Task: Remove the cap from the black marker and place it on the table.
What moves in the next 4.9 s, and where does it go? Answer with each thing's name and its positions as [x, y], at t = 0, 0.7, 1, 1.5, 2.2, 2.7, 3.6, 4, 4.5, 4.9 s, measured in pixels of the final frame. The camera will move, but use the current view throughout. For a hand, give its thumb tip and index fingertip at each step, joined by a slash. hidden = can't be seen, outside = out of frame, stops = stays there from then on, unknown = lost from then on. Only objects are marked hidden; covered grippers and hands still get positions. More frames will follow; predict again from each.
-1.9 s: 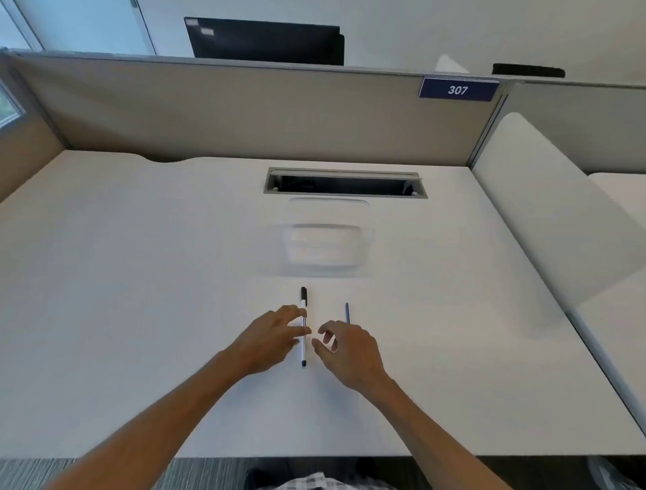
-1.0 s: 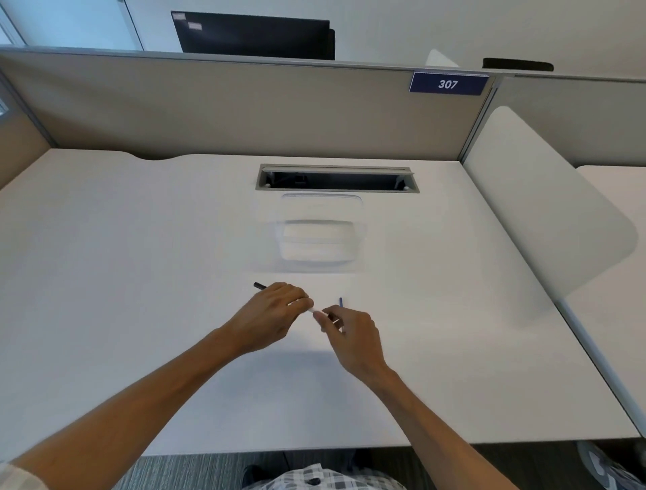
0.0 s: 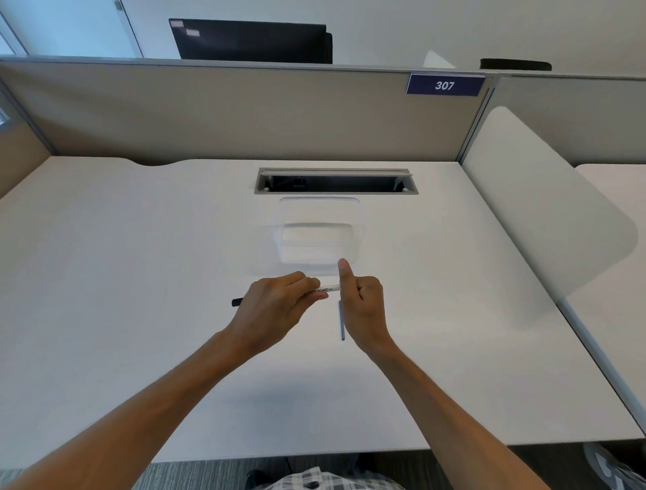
white marker with black tip cover: [295, 294] [300, 286] [297, 282] [293, 277] [290, 281] [286, 285] [283, 281] [282, 273] stops
left hand: [323, 290]/[314, 292] [323, 288]/[317, 289] [318, 278]/[314, 296] [313, 273]/[312, 286] [315, 277]/[318, 285] [315, 279]/[317, 286] [311, 280]/[307, 278] [313, 274]/[313, 272] [309, 271]/[309, 276] [309, 269]/[313, 267]
right hand: [341, 262]/[360, 300] [337, 257]/[354, 296] [339, 257]/[351, 288] [335, 264]/[335, 292] [341, 266]/[336, 290] [336, 277]/[333, 286] [331, 276]/[329, 277] [332, 269]/[328, 282] [331, 261]/[327, 279] [327, 271]/[324, 272]

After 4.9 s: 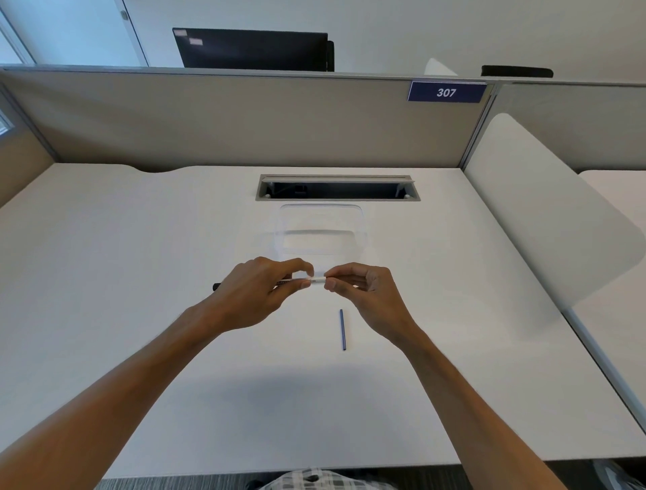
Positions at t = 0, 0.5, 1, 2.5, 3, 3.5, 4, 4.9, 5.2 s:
white marker with black tip cover: [280, 282] [280, 275] [279, 277] [275, 279] [274, 281] [280, 277] [276, 276] [275, 264] [268, 269]
left hand: [308, 278]/[313, 276] [308, 270]/[312, 271] [308, 272]/[312, 272] [303, 268]/[319, 262] [299, 272]/[316, 265] [309, 269]/[323, 267] [319, 267]/[327, 269] [318, 268]/[324, 264] [317, 262]/[321, 270]
right hand: [327, 280]/[324, 281] [328, 273]/[325, 277] [329, 273]/[326, 278] [322, 263]/[319, 277] [324, 253]/[331, 293] [321, 244]/[331, 288] [321, 247]/[339, 281] [318, 244]/[316, 286] [316, 245]/[337, 281]

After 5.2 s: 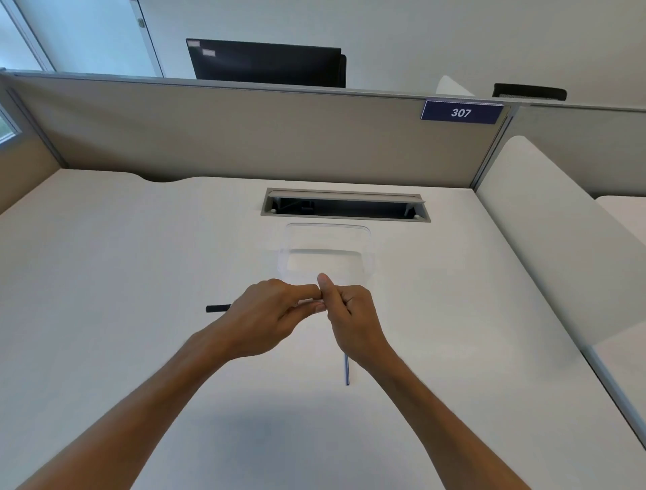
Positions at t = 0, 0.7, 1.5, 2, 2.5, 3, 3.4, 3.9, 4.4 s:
right hand: [323, 277]/[344, 318] [322, 276]/[317, 315] [326, 283]/[327, 298] [333, 282]/[334, 310] [328, 289]/[325, 303] [328, 275]/[344, 324] [331, 269]/[346, 316] [334, 267]/[334, 311] [332, 277]/[335, 304]

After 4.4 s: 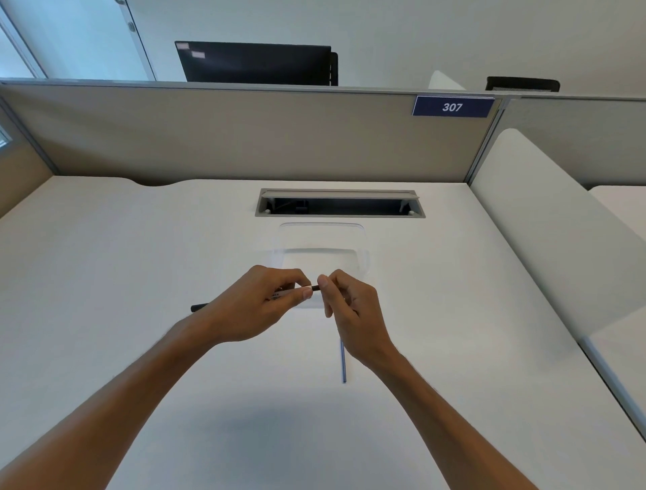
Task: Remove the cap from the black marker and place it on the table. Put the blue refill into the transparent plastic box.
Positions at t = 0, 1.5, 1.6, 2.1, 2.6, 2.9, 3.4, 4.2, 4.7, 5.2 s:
white marker with black tip cover: [256, 298] [255, 301] [254, 300] [238, 301] [233, 310] [230, 310] [229, 311] [267, 339] [295, 325] [309, 308]
short black end cap: [317, 288] [322, 297] [321, 297] [327, 304] [313, 344] [310, 351] [308, 351] hidden hidden [310, 352]
left hand: [310, 288]/[312, 299] [310, 296]/[306, 311] [309, 295]/[305, 309] [289, 297]/[286, 311] [280, 305]/[281, 319] [278, 305]/[279, 319] [275, 309]/[277, 321] [302, 305]/[304, 315] [287, 283]/[285, 288] [284, 307]/[287, 309]
right hand: [323, 276]/[326, 303] [332, 289]/[325, 294] [331, 291]/[326, 294] [340, 312]/[342, 310] [317, 349]/[318, 348] [308, 355]/[313, 359] [308, 358]/[314, 366] [282, 342]/[282, 337] [300, 336]/[298, 342] [326, 307]/[324, 308]

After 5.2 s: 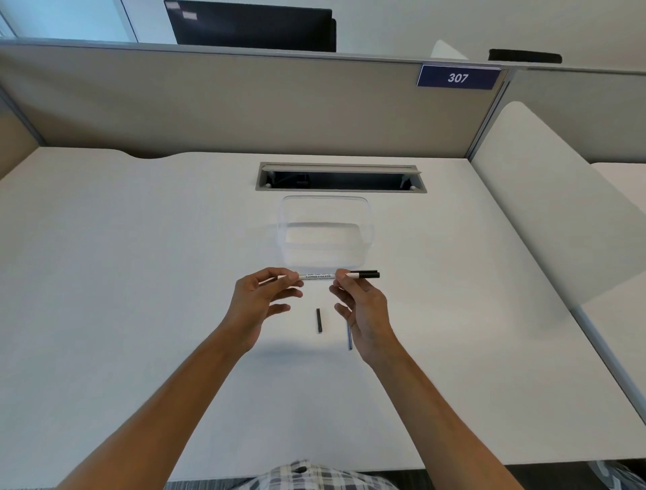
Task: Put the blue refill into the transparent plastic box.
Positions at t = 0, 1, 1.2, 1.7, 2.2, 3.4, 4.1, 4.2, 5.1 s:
white marker with black tip cover: [319, 277] [295, 294] [290, 298] [289, 300] [288, 297] [306, 261] [287, 289] [282, 295] [254, 300]
blue refill: hidden hidden hidden hidden hidden [281, 308] [281, 308] [285, 305] [306, 289]
left hand: [294, 276]/[297, 278] [251, 327]/[242, 299] [251, 328]/[241, 298] [250, 327]/[241, 299] [250, 327]/[240, 298] [251, 324]/[242, 300] [266, 298]/[265, 275] [273, 302]/[279, 282] [241, 303]/[244, 303]
right hand: [336, 276]/[335, 276] [291, 298]/[292, 297] [288, 302]/[288, 302] [284, 303]/[286, 304] [285, 303]/[288, 303] [299, 266]/[303, 268] [289, 296]/[291, 298] [285, 300]/[286, 300] [313, 290]/[312, 281]

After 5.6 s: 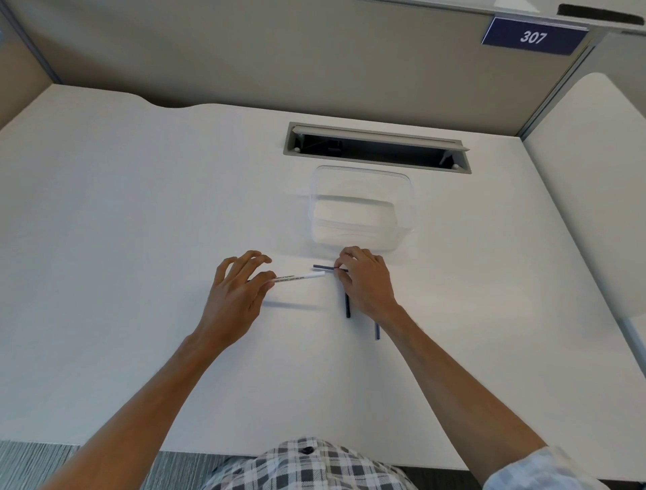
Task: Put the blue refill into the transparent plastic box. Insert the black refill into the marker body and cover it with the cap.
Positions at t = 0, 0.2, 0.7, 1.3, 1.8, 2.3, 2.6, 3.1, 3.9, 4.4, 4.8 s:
white marker with black tip cover: [281, 279] [281, 273] [288, 260] [292, 261] [300, 272] [305, 289] [307, 299] [309, 303] [314, 306] [319, 308] [319, 311]
blue refill: [332, 268] [335, 255] [354, 195] [348, 203] stops
dark blue-black refill: [378, 329] [378, 329] [378, 329] [378, 329] [378, 329] [376, 314] [375, 310] [382, 302] [386, 313] [383, 297] [377, 296]
left hand: [266, 280]/[268, 281] [266, 274]/[268, 274] [274, 263]/[276, 263] [278, 263]/[280, 265] [285, 274]/[288, 274] [293, 293]/[294, 292] [294, 303]/[295, 301] [296, 305]/[297, 299] [301, 308]/[299, 304] [305, 312]/[307, 306] [306, 316]/[308, 309]
right hand: [342, 269]/[339, 269] [344, 257]/[342, 257] [359, 196]/[358, 200] [353, 197]/[357, 195] [366, 227]/[368, 227] [377, 306]/[384, 307] [380, 312]/[380, 314] [389, 309]/[386, 311] [390, 320]/[387, 322] [399, 306]/[393, 295] [390, 301]/[384, 300]

